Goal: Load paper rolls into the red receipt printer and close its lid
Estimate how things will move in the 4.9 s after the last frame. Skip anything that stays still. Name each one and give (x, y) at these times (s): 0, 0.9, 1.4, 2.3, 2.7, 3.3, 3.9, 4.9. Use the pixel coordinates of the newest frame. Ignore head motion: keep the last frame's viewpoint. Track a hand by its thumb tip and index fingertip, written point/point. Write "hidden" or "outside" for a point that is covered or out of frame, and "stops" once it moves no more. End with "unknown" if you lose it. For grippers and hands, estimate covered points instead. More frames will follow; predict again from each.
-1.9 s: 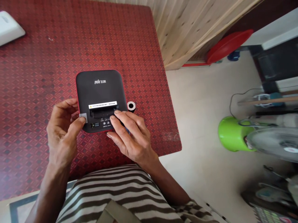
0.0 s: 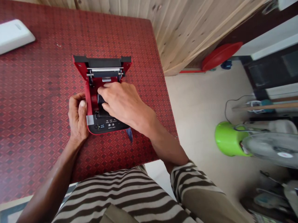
black and red receipt printer lid: (103, 66) (103, 66) (103, 66) (103, 66) (103, 66) (103, 66) (108, 84) (103, 66)
black-wrapped paper roll: (136, 111) (136, 111) (136, 110) (100, 100) (101, 101) (107, 100) stops
left hand: (83, 102)/(87, 96) (83, 102)/(88, 96) (85, 102)/(89, 97) (83, 102)/(87, 97) (83, 102)/(88, 97) (73, 96)/(80, 91) (83, 96)/(96, 85) (73, 110)/(81, 101)

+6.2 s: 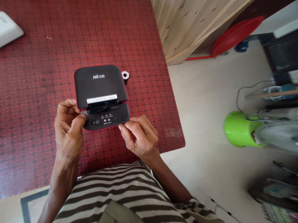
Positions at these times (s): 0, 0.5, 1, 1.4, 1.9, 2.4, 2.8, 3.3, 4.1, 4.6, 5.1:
black-wrapped paper roll: (125, 77) (125, 77) (125, 77) (125, 77) (125, 77) (125, 77) (142, 64) (96, 95) (94, 99) (100, 95) (100, 95)
black-wrapped paper roll: (99, 94) (99, 94) (94, 94) (132, 80) (132, 104) stops
left hand: (86, 116)/(77, 104) (73, 105)/(70, 99) (74, 95)/(80, 95) (74, 95)/(81, 95) (76, 96)/(81, 97) (77, 95)/(80, 96) (77, 94)/(81, 96) (74, 95)/(81, 97) (72, 95)/(81, 95) (45, 82)/(65, 76) unknown
right hand: (120, 125)/(123, 131) (112, 93)/(102, 91) (97, 88)/(93, 91) (127, 91)/(128, 77) (129, 110)/(129, 102) (127, 84)/(128, 72) (134, 76)/(131, 62) (99, 94)/(96, 94) (99, 100)/(94, 98) (113, 108)/(107, 113) (118, 116)/(112, 117)

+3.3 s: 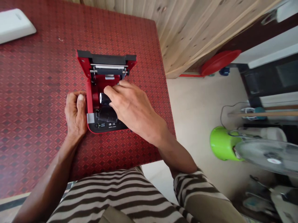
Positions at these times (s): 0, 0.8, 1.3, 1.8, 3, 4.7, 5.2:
black-wrapped paper roll: (105, 98) (103, 102) (110, 99) (110, 99) (110, 99) (110, 99) (132, 85)
left hand: (83, 96)/(88, 98) (82, 96)/(87, 97) (64, 81)/(78, 77) unknown
right hand: (108, 98)/(104, 97) (107, 104)/(102, 101) (122, 113)/(114, 117) (125, 121)/(119, 121) (132, 123)/(133, 126) (116, 98)/(110, 100) unknown

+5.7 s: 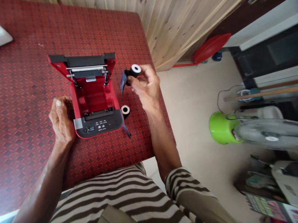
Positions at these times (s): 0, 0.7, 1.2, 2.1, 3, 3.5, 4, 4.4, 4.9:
black and red receipt printer lid: (84, 66) (84, 66) (84, 66) (84, 66) (84, 66) (94, 90) (93, 94) (93, 95) (83, 66)
black-wrapped paper roll: (134, 71) (120, 84) stops
black-wrapped paper roll: (125, 111) (125, 111) (139, 99) (91, 103) (95, 104) stops
left hand: (57, 101)/(74, 102) (58, 98)/(75, 103) (57, 100)/(75, 104) (56, 102)/(74, 104) (23, 71)/(45, 52) (78, 114)/(89, 99) (86, 130)/(93, 109) (91, 132)/(94, 110) (81, 125)/(68, 108)
right hand: (127, 78)/(133, 73) (131, 106)/(130, 98) (129, 109)/(126, 94) (96, 101)/(91, 101) (104, 121)/(101, 121) (110, 126)/(105, 123) (108, 124)/(108, 126) (106, 127)/(107, 125) (109, 124)/(108, 122)

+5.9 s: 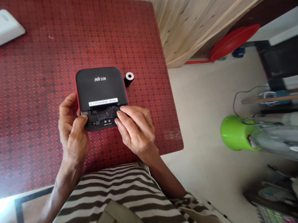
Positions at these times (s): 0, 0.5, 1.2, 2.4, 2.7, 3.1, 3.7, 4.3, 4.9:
black-wrapped paper roll: (129, 79) (129, 79) (129, 79) (129, 79) (129, 79) (129, 79) (128, 76) (95, 97) (98, 95)
black-wrapped paper roll: (102, 97) (102, 97) (93, 93) (151, 83) (142, 103) (135, 107) stops
left hand: (88, 116)/(80, 96) (83, 112)/(72, 93) (81, 104)/(79, 86) (82, 103)/(79, 86) (82, 104)/(80, 86) (82, 104)/(79, 86) (82, 104)/(79, 86) (81, 105)/(79, 89) (82, 105)/(79, 89)
right hand: (117, 120)/(115, 115) (111, 101)/(105, 100) (96, 87)/(91, 88) (139, 95)/(145, 80) (133, 107)/(138, 100) (129, 117)/(132, 99) (124, 82)/(125, 75) (100, 94)/(93, 94) (102, 91)/(96, 92)

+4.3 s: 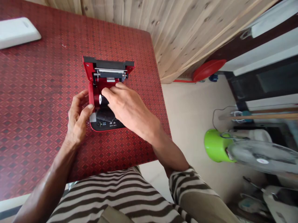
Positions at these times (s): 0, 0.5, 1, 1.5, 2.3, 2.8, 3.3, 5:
black and red receipt printer lid: (109, 68) (109, 68) (109, 68) (112, 75) (111, 93) stops
left hand: (92, 106)/(91, 92) (93, 106)/(90, 92) (80, 90)/(81, 77) (94, 69)/(102, 62) (101, 117)/(112, 105) (95, 116)/(87, 96) (96, 119)/(91, 98) (97, 91)/(93, 75)
right hand: (111, 98)/(102, 98) (109, 96)/(103, 96) (116, 118)/(111, 116) (120, 117)/(114, 117) (123, 121)/(118, 121) (130, 126)/(132, 125) (128, 127)/(130, 126) unknown

